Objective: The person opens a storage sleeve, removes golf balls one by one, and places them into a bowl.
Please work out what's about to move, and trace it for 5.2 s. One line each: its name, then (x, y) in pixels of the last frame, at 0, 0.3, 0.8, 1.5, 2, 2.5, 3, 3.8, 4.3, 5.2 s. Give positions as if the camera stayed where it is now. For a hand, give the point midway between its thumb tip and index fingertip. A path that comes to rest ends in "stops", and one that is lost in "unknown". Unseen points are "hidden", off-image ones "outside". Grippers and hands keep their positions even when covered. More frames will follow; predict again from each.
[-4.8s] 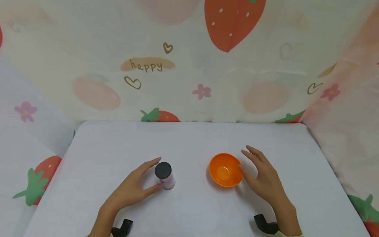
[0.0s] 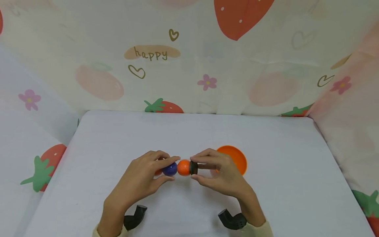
clear plastic storage sleeve: (171, 168) (172, 169) (175, 168) (166, 163) (166, 163) (167, 163) (166, 162) (164, 158) stops
black sleeve cap: (194, 168) (194, 167) (197, 166) (190, 162) (187, 171) (188, 174) stops
orange golf ball: (184, 167) (184, 168) (187, 168) (177, 161) (178, 160) (178, 161) (178, 160) (175, 158) (183, 161) (194, 157)
blue golf ball: (170, 169) (171, 169) (173, 169) (163, 163) (163, 163) (164, 163) (164, 163) (160, 158) (168, 158) (160, 157)
orange golf ball: (158, 172) (159, 172) (161, 172) (151, 167) (152, 168) (152, 168) (152, 166) (149, 154) (153, 155) (148, 161)
left hand: (176, 167) (176, 167) (178, 167) (170, 160) (170, 160) (170, 160) (170, 158) (166, 157) stops
right hand: (189, 166) (188, 166) (193, 164) (184, 161) (182, 168) (183, 169) (182, 165) (185, 156) (183, 157) (191, 155)

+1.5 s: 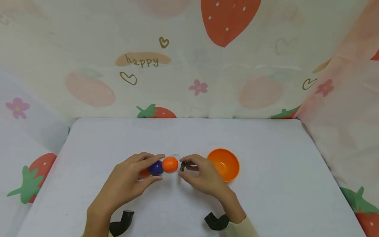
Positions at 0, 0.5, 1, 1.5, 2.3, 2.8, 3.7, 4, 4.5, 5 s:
black sleeve cap: (183, 166) (181, 175) stops
orange golf ball: (170, 165) (170, 164) (171, 165) (171, 164) (168, 162) (176, 164) (186, 161) (195, 159) (211, 156) (220, 157)
orange golf ball: (144, 172) (144, 173) (145, 173) (145, 171) (141, 159) (145, 160) (140, 166) (142, 166) stops
right hand: (178, 165) (175, 173) (177, 173) (175, 170) (178, 160) (176, 161) (184, 158) (192, 157) (207, 154) (215, 154)

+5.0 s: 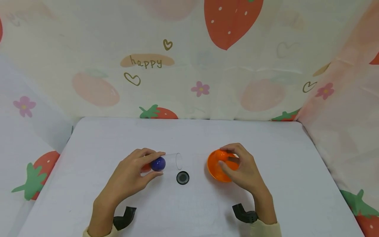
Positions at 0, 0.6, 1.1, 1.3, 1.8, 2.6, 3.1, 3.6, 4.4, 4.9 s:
orange golf ball: (221, 157) (221, 159) (220, 161) (220, 161) (220, 170) stops
blue golf ball: (158, 164) (158, 164) (158, 164) (158, 164) (159, 165) (163, 164) (164, 164) (163, 162) (167, 161) (182, 163)
orange golf ball: (146, 167) (145, 167) (146, 167) (146, 167) (147, 168) (150, 168) (151, 167) (151, 163) (152, 160) (166, 162)
right hand: (216, 154) (215, 157) (215, 159) (215, 159) (214, 155) (201, 156) (191, 158) (188, 159) (185, 160) (184, 160)

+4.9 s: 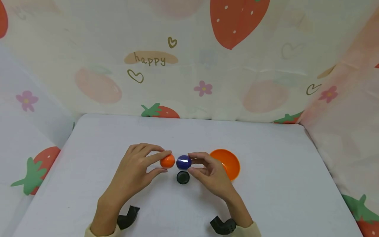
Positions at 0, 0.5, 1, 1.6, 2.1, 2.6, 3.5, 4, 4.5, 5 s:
blue golf ball: (184, 163) (190, 162) (204, 157) (214, 156) (219, 156) (219, 156) (220, 161) (228, 165) stops
orange golf ball: (167, 161) (172, 161) (151, 161) (152, 161) (152, 162) (152, 162) (153, 162) (154, 163) (154, 162) (162, 161)
right hand: (185, 160) (188, 159) (201, 155) (210, 153) (213, 154) (213, 155) (215, 154) (211, 153) (192, 158) (187, 160)

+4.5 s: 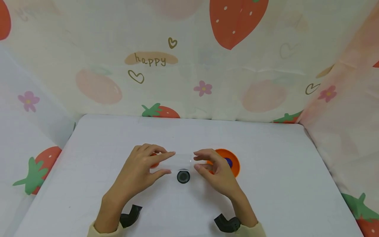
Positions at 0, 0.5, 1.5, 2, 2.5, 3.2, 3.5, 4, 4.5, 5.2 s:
clear plastic storage sleeve: (172, 161) (171, 161) (170, 160) (168, 160) (169, 160) (169, 160) (168, 158) (166, 156) (165, 157) (159, 160)
orange golf ball: (155, 161) (162, 160) (193, 162) (212, 155) (220, 154) (218, 160) stops
left hand: (172, 160) (170, 160) (170, 159) (169, 158) (170, 158) (170, 158) (169, 157) (167, 154) (166, 156) (161, 156)
right hand: (192, 157) (188, 159) (191, 159) (208, 152) (215, 151) (217, 150) (218, 150) (221, 149) (221, 148) (226, 147)

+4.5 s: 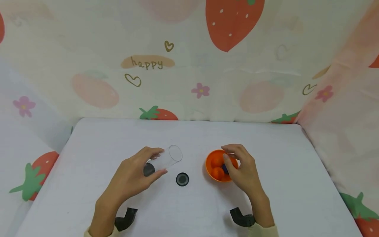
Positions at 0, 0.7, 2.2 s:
clear plastic storage sleeve: (163, 161) (157, 163) (155, 169)
left hand: (165, 159) (159, 160) (154, 163)
right hand: (219, 150) (224, 149) (229, 149)

